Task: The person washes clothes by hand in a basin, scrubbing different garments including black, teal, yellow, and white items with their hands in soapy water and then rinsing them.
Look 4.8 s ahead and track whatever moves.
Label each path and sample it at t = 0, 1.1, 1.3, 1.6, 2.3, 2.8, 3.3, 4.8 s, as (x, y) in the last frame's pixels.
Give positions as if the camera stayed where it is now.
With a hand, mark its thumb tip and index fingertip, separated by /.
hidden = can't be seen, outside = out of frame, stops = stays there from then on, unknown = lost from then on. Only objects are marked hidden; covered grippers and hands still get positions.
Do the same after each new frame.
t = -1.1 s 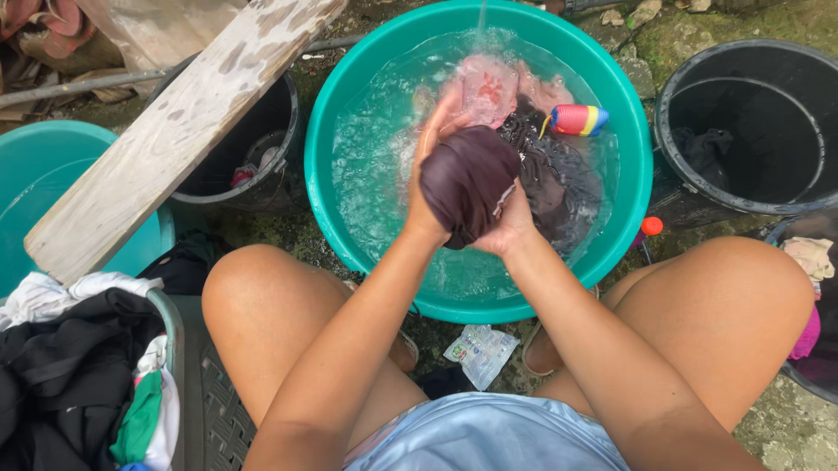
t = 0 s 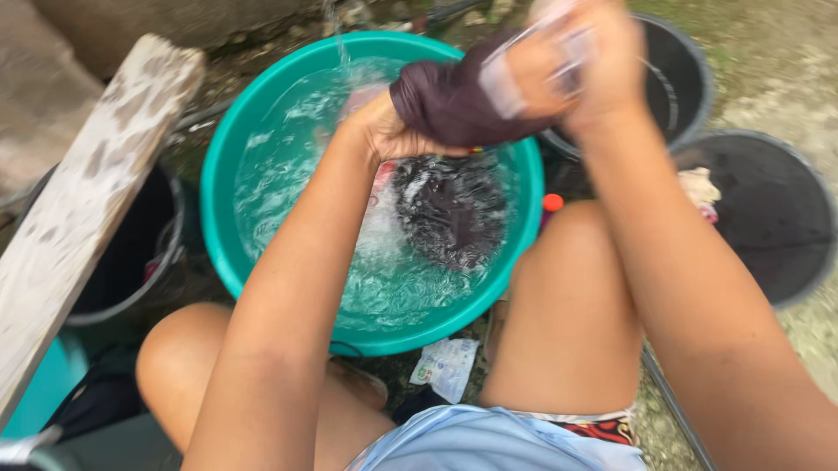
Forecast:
dark maroon garment with orange-white patch: (478, 94) (677, 196) stops
black garment with white print: (449, 209) (450, 218) (450, 218) (428, 225) (389, 254) (364, 256) (380, 287) (379, 225)
left hand: (460, 115)/(472, 94) (425, 204)/(411, 183) (386, 240)/(372, 228) (373, 247)/(384, 251) (335, 170)/(338, 153) (329, 218)/(303, 179) (327, 237)/(322, 222) (373, 202)/(341, 206)
right hand: outside/(575, 15) (429, 168)/(431, 156) (425, 218)/(436, 190) (368, 255)/(375, 246) (399, 244)/(404, 223) (345, 273)/(339, 272) (366, 271)/(386, 269) (368, 204)/(368, 175)

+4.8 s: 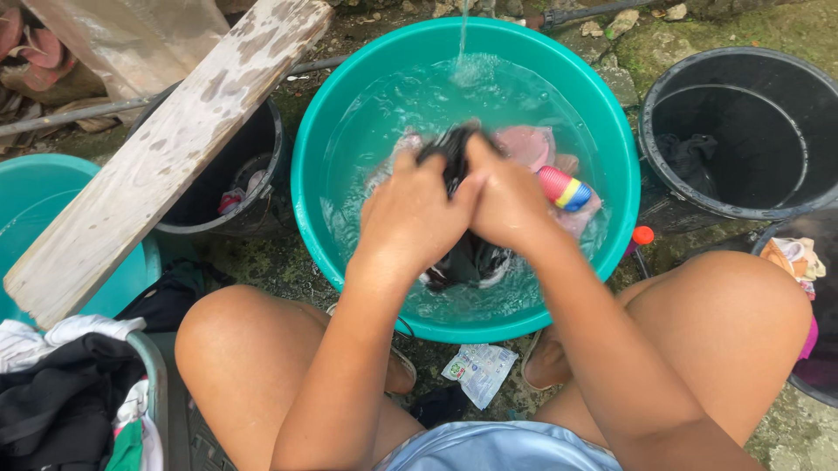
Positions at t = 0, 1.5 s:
black garment with white print: (461, 209) (479, 191)
left hand: (476, 184)/(437, 180) (447, 192)/(437, 174)
right hand: (459, 186)/(466, 156) (553, 141)/(505, 140)

